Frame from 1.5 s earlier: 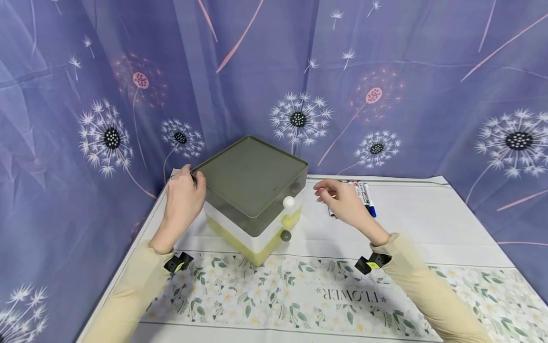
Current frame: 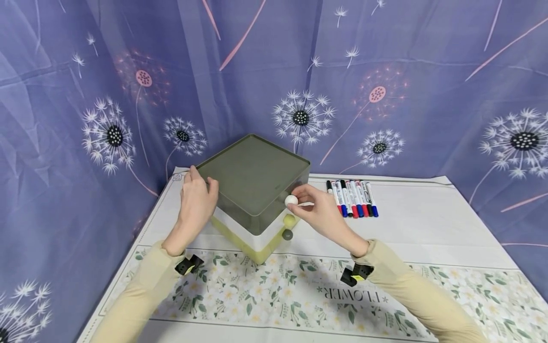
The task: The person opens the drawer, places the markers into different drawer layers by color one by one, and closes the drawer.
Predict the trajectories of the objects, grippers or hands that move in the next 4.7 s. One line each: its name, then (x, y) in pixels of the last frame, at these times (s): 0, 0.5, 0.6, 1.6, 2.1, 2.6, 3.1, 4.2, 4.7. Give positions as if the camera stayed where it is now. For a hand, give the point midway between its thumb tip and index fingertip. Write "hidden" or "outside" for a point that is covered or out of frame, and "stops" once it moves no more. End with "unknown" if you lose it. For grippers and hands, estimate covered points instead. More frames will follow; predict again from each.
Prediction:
right hand: (292, 202) (292, 202) (293, 202) (300, 207) (302, 209) (305, 210) (309, 212) (326, 201) (341, 187)

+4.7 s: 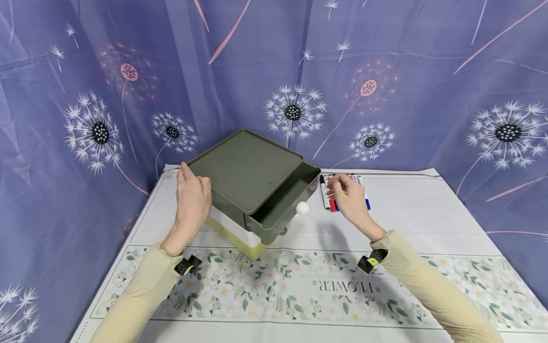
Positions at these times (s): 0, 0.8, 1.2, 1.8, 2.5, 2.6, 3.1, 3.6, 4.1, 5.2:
white marker with black cap: (325, 192) (325, 192) (323, 191) (320, 189) (318, 190) (318, 190) (320, 187) (321, 181) (322, 175) (321, 162)
right hand: (334, 182) (329, 196) (330, 199) (324, 201) (325, 208) (325, 207) (326, 202) (329, 194) (330, 190) (333, 181)

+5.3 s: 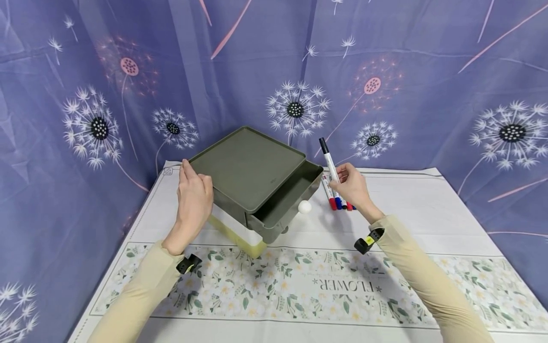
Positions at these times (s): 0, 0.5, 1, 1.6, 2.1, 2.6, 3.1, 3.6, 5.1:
white marker with black cap: (329, 160) (333, 153) (331, 152) (321, 159) (305, 172) (301, 182) (298, 194) (297, 197) hidden
right hand: (336, 178) (340, 171) (339, 166) (334, 164) (329, 164) (329, 167) (319, 175) (313, 183) (324, 175)

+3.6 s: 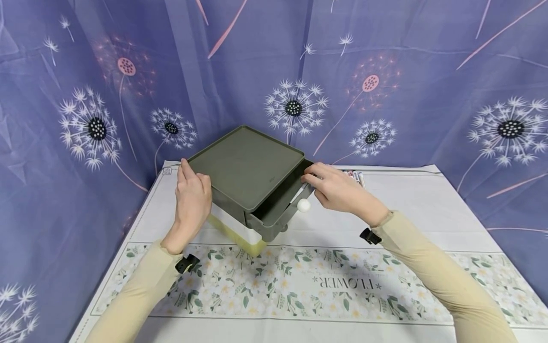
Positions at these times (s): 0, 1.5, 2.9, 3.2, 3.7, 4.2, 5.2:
right hand: (312, 182) (322, 173) (336, 180) (338, 182) (340, 192) (341, 196) (344, 200)

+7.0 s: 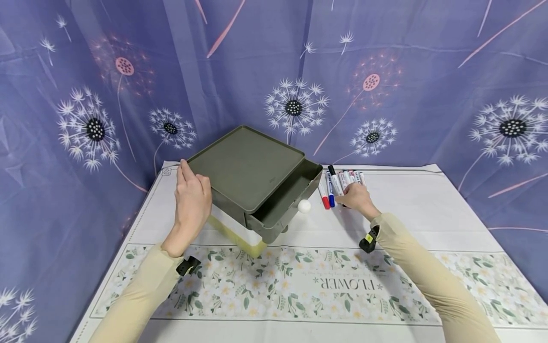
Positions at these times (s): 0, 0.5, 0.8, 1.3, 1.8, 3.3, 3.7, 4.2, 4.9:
white marker with black cap: (337, 182) (335, 180) (334, 179) (338, 176) (338, 173) (340, 161) (335, 159) (329, 157) (314, 173)
right hand: (346, 200) (345, 199) (347, 196) (350, 193) (350, 191) (354, 174) (350, 170) (342, 165) (335, 165)

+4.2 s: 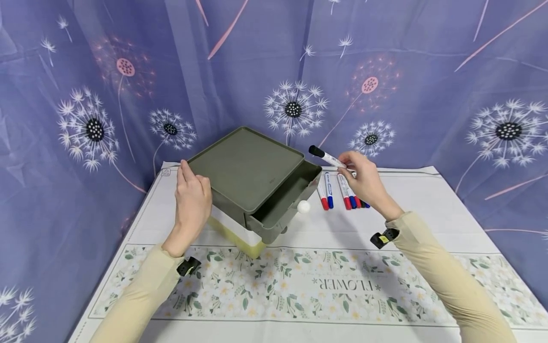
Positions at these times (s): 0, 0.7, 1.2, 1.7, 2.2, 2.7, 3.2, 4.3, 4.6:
white marker with black cap: (328, 158) (314, 174) (307, 181) (306, 187) (306, 187) (298, 189) (291, 201) hidden hidden
right hand: (341, 166) (334, 167) (331, 168) (329, 172) (328, 171) (325, 170) (314, 177) (327, 171) (333, 170)

